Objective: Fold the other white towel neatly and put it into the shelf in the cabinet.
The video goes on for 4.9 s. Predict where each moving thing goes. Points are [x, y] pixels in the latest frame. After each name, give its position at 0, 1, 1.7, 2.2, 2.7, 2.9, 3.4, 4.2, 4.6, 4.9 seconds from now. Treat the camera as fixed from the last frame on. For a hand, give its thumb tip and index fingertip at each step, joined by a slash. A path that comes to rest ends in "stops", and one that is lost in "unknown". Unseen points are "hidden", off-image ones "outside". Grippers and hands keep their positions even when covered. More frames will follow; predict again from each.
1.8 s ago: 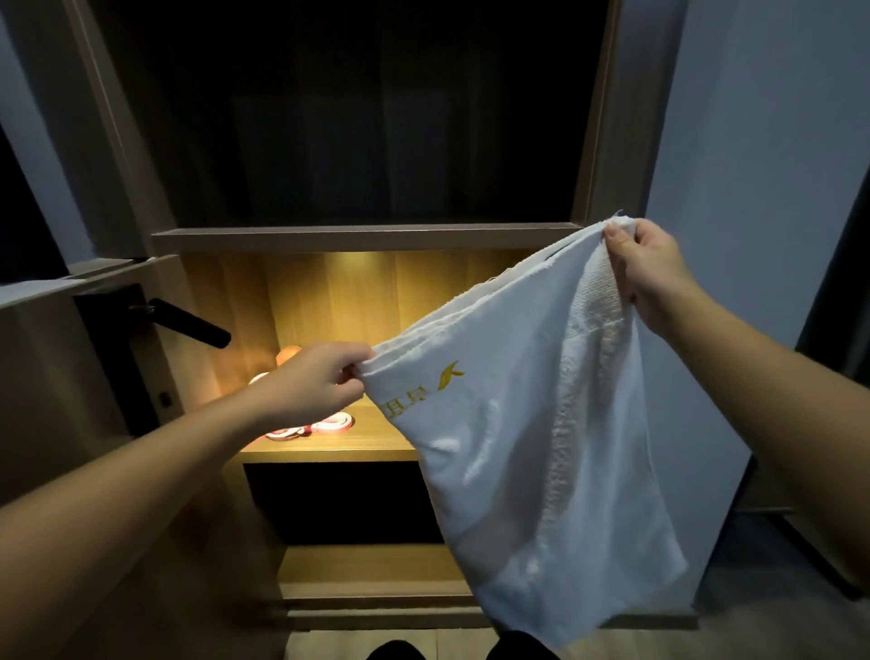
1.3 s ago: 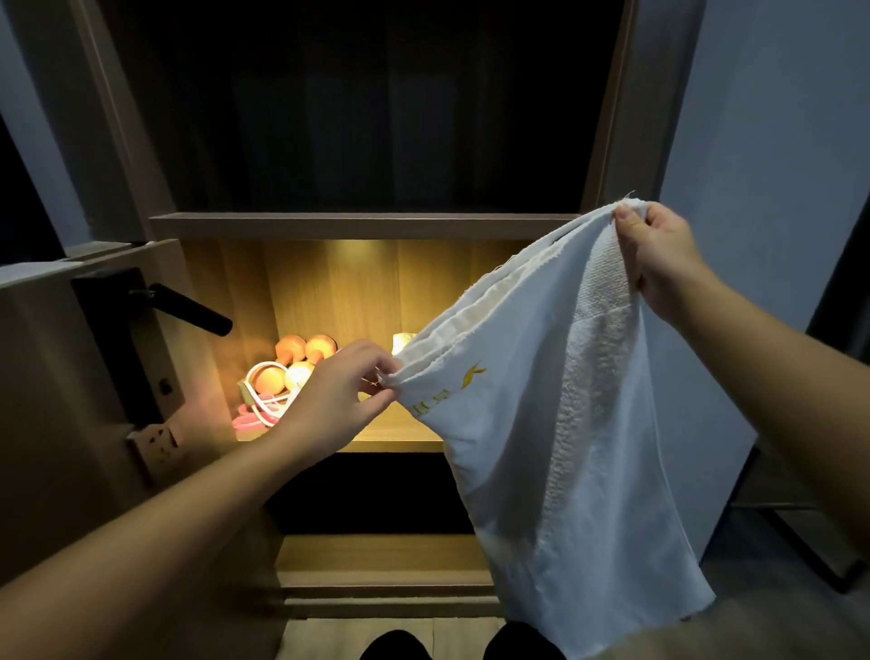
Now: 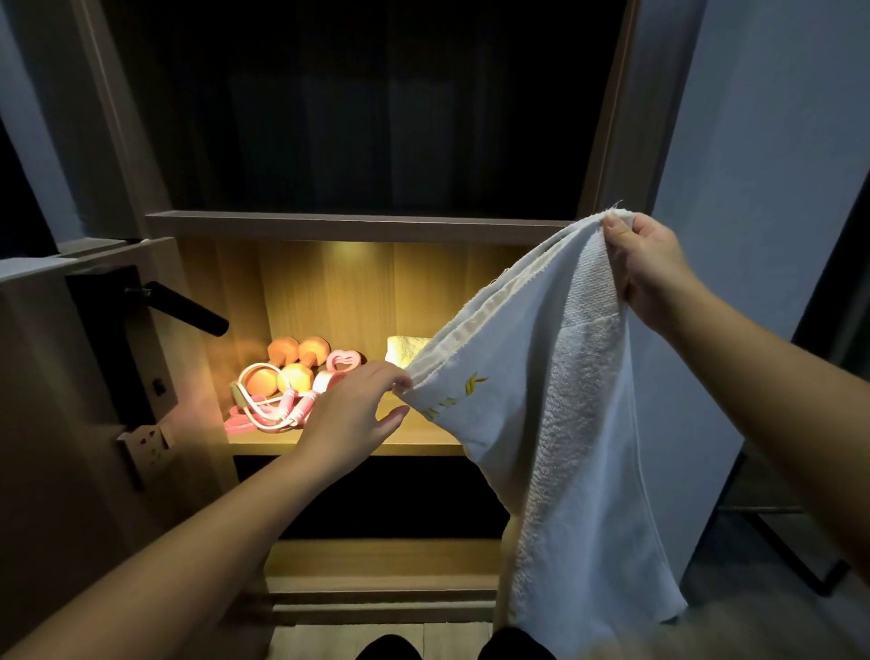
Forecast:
white towel with gold logo: [564, 422] [483, 431] [482, 424] [494, 427] [476, 426] [471, 423] [446, 419] [454, 393] [452, 386] [448, 412]
left hand: [407, 409]/[411, 385] [358, 320]/[348, 314] [352, 314]/[358, 302] [378, 328]/[361, 324] [353, 307]/[341, 301] [360, 301]/[342, 295] [343, 215]/[344, 226] [328, 212]/[324, 235] [344, 240]/[336, 255] [358, 265]/[347, 292]
right hand: [604, 217]/[596, 231] [602, 251]/[599, 264] [592, 251]/[591, 263] [600, 247]/[594, 258] [590, 248]/[595, 261] [586, 249]/[590, 263] [548, 213]/[550, 227] [561, 213]/[557, 237] [555, 242]/[561, 266] [553, 284]/[553, 300]

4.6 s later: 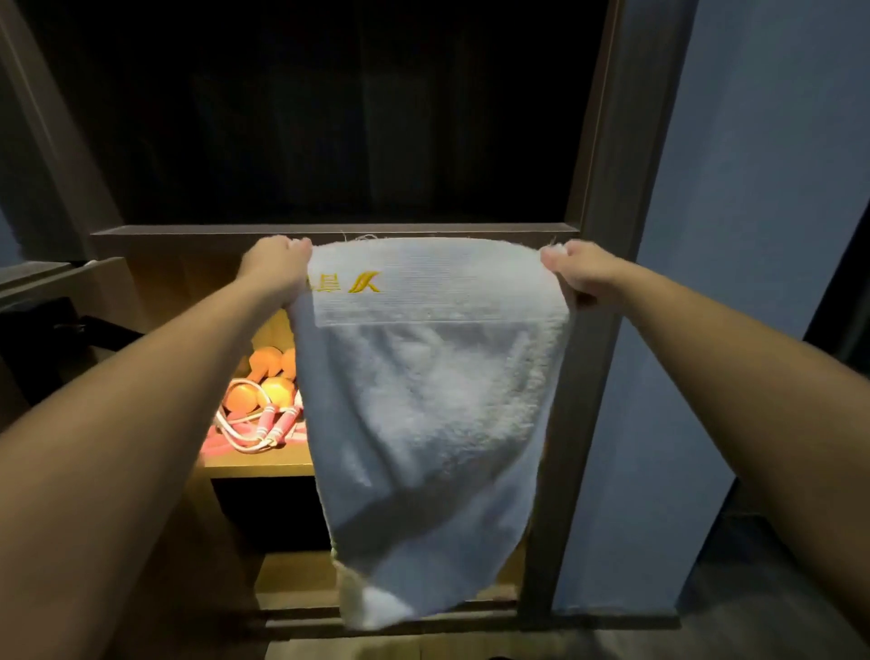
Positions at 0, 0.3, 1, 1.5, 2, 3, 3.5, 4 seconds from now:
white towel with gold logo: [428, 415] [425, 443] [466, 434] [465, 485] [375, 444] [435, 357] [436, 493] outside
left hand: [305, 258]/[298, 273] [322, 284]/[312, 314] [325, 364]/[352, 380] [337, 355]/[345, 359] [325, 262]/[336, 280] [308, 199]/[317, 233] [253, 367]/[272, 400] unknown
right hand: [539, 253]/[545, 279] [537, 299]/[539, 315] [495, 238]/[487, 245] [559, 359]/[555, 369] [528, 362]/[512, 374] [545, 202]/[546, 229] [603, 358]/[595, 372] outside

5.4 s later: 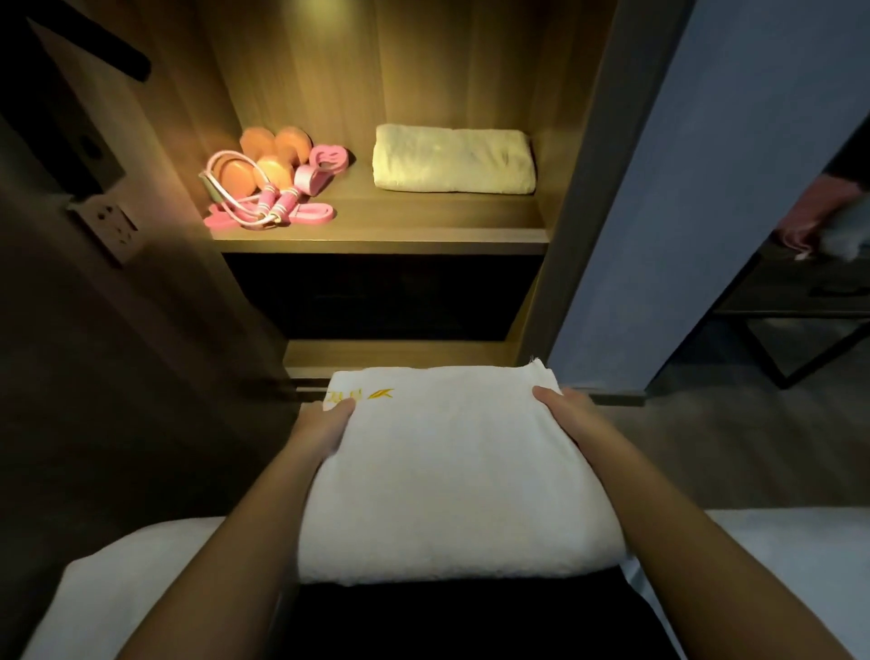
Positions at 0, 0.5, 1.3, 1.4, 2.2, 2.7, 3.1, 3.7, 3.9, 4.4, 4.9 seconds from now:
white towel with gold logo: [455, 474] [455, 531] [450, 488] [447, 477] [446, 449] [447, 452] [445, 446] [444, 335] [443, 293] [441, 232] [446, 249]
left hand: [350, 398]/[342, 414] [350, 445]/[344, 467] [355, 403]/[359, 412] [347, 386]/[355, 380] [350, 421]/[355, 438] [326, 457]/[342, 469] [320, 513]/[336, 457] [328, 298]/[335, 279] [330, 218]/[334, 218] [328, 140]/[326, 143] [322, 137]/[318, 131]
right hand: [535, 384]/[542, 397] [546, 437]/[552, 446] [536, 396]/[529, 405] [539, 381]/[532, 375] [541, 411]/[524, 430] [579, 458]/[553, 470] [584, 477]/[569, 453] [569, 320]/[556, 286] [575, 233]/[558, 226] [570, 145]/[566, 150] [565, 141]/[583, 130]

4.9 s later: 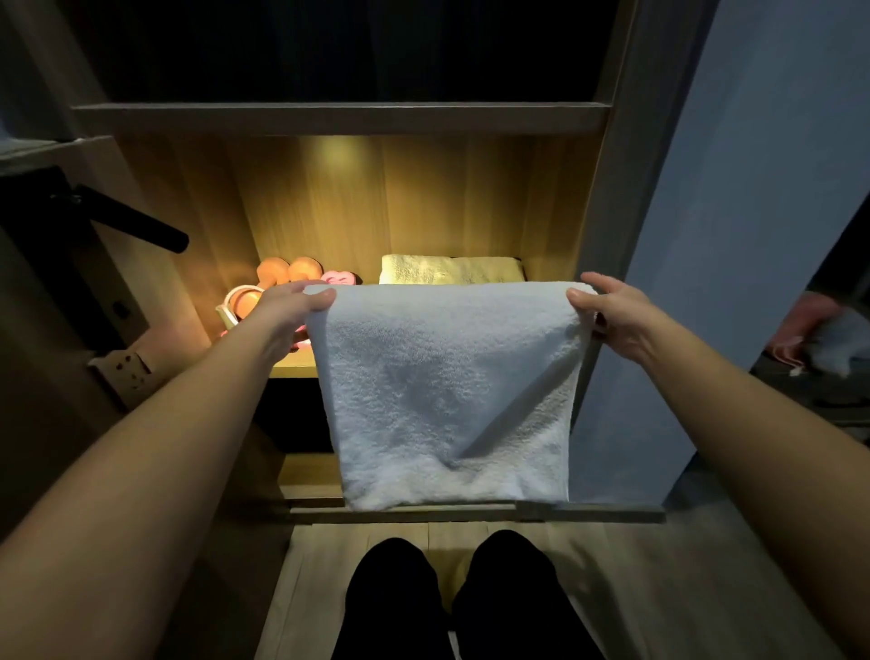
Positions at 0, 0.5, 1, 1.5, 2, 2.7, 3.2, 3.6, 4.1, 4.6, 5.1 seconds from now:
white towel with gold logo: [451, 391] [446, 446] [454, 615] outside outside outside outside outside outside outside outside
left hand: [336, 294]/[332, 287] [326, 403]/[329, 403] [286, 646]/[293, 637] outside [354, 596]/[339, 633] [354, 549]/[356, 544] [354, 523]/[352, 520] [364, 527]/[366, 521] [368, 530]/[369, 547] outside outside
right hand: [559, 293]/[573, 279] [571, 401]/[573, 403] [627, 620]/[623, 611] outside [568, 577]/[586, 626] [550, 551]/[559, 563] [550, 511]/[557, 500] [544, 531]/[542, 534] [540, 532]/[541, 550] outside outside

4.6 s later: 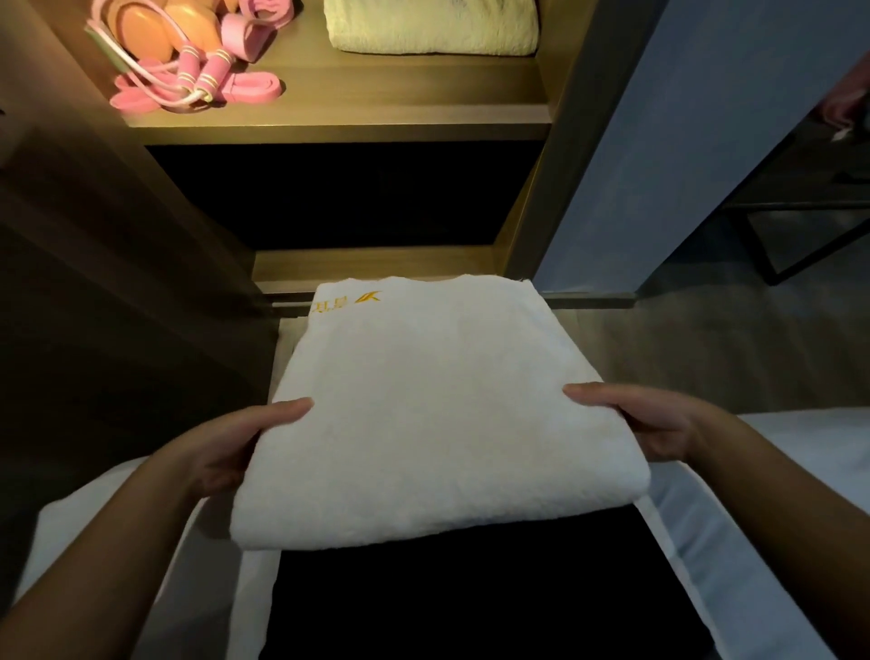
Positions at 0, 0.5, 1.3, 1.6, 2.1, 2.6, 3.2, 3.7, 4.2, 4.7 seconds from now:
left hand: [311, 411]/[315, 423] [300, 482]/[311, 442] [309, 387]/[303, 405] [318, 362]/[333, 381] [326, 348]/[330, 373] [309, 297]/[308, 316] [321, 298]/[319, 301] [315, 320]/[308, 336] [316, 363]/[309, 380] [304, 399]/[302, 415]
right hand: [583, 407]/[539, 413] [598, 437]/[563, 422] [571, 376]/[572, 397] [560, 342]/[546, 368] [543, 324]/[534, 358] [541, 288]/[550, 296] [531, 286]/[543, 279] [518, 279]/[531, 283] [532, 326]/[540, 341] [553, 359]/[557, 378]

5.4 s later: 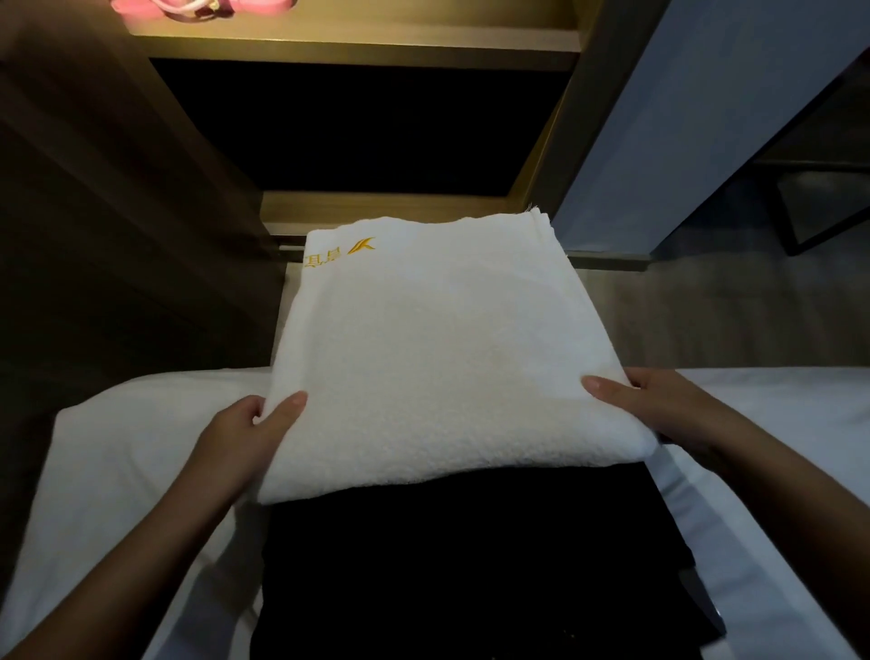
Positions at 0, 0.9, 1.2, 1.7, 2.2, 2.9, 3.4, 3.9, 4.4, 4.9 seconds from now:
left hand: [299, 388]/[289, 413] [319, 351]/[305, 358] [326, 356]/[320, 371] [329, 326]/[323, 349] [330, 277]/[331, 304] [337, 234]/[334, 267] [330, 229]/[311, 256] [339, 223]/[322, 252] [428, 282]/[417, 242] [369, 288]/[341, 264]
right hand: [589, 376]/[586, 386] [578, 344]/[591, 351] [577, 338]/[576, 367] [570, 312]/[568, 343] [560, 266]/[566, 300] [544, 235]/[550, 261] [536, 230]/[558, 240] [541, 223]/[551, 240] [467, 273]/[478, 240] [523, 279]/[545, 259]

